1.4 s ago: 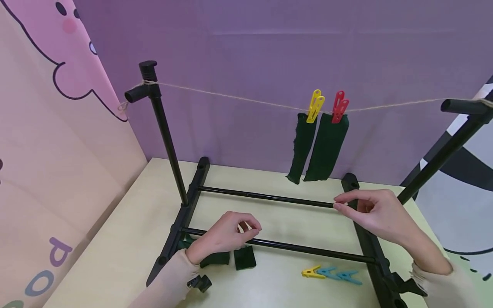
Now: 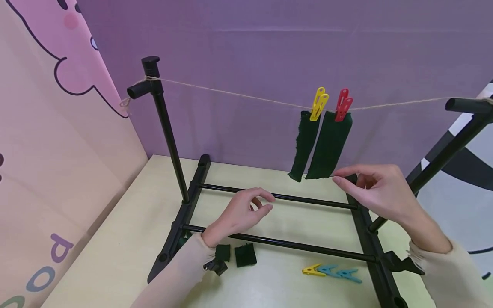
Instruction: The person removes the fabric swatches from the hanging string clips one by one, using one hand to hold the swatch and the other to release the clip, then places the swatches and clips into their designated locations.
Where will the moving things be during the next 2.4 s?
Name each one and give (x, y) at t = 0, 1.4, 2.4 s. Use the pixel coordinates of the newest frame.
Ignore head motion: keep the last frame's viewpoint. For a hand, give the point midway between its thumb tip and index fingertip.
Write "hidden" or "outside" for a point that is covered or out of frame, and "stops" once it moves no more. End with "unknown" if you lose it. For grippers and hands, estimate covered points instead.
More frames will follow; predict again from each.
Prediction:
left hand: (281, 203) (293, 174) (302, 154)
right hand: (341, 180) (336, 149) (333, 106)

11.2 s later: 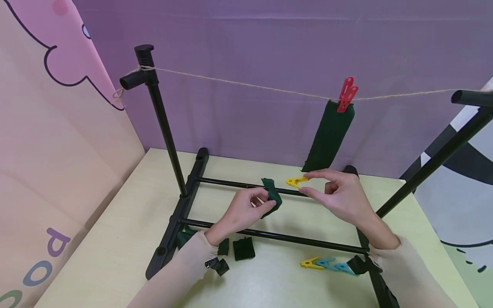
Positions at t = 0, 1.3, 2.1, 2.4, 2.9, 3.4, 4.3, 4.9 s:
yellow clothespin: (297, 181) (299, 203) (301, 216) (302, 223) (304, 232) (305, 245) (302, 262) (297, 266)
narrow green fabric swatch: (272, 196) (273, 209) (270, 221) (270, 229) (269, 244) (265, 253) (261, 258) (261, 259)
left hand: (282, 201) (283, 220) (279, 231) (278, 239) (275, 253) (271, 262) (265, 264) (264, 245)
right hand: (311, 183) (312, 203) (314, 215) (315, 221) (316, 230) (318, 240) (316, 256) (319, 255)

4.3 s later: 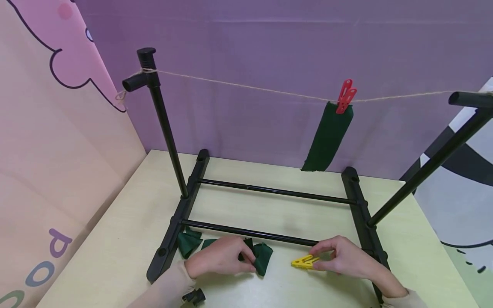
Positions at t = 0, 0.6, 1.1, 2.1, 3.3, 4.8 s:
left hand: (265, 265) (265, 246) (270, 235) (275, 223) (283, 210) (291, 197)
right hand: (317, 257) (320, 255) (324, 243) (327, 221) (335, 197) (343, 163)

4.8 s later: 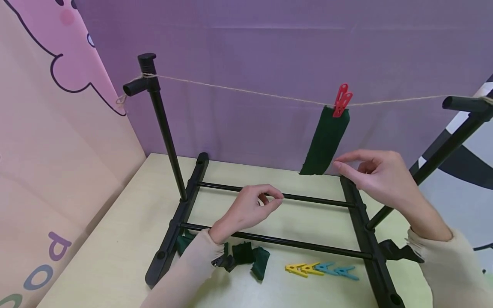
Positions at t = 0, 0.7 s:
left hand: (290, 200) (293, 183)
right hand: (341, 166) (346, 147)

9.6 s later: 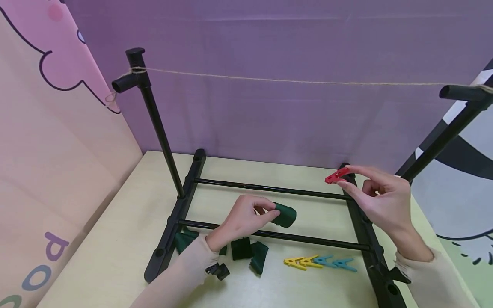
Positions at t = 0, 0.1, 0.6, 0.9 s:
red clothespin: (337, 176) (337, 178) (332, 190) (329, 196)
wide green fabric swatch: (283, 215) (282, 216) (279, 223) (279, 229)
left hand: (287, 211) (285, 212) (282, 219) (281, 224)
right hand: (349, 176) (349, 179) (344, 189) (343, 194)

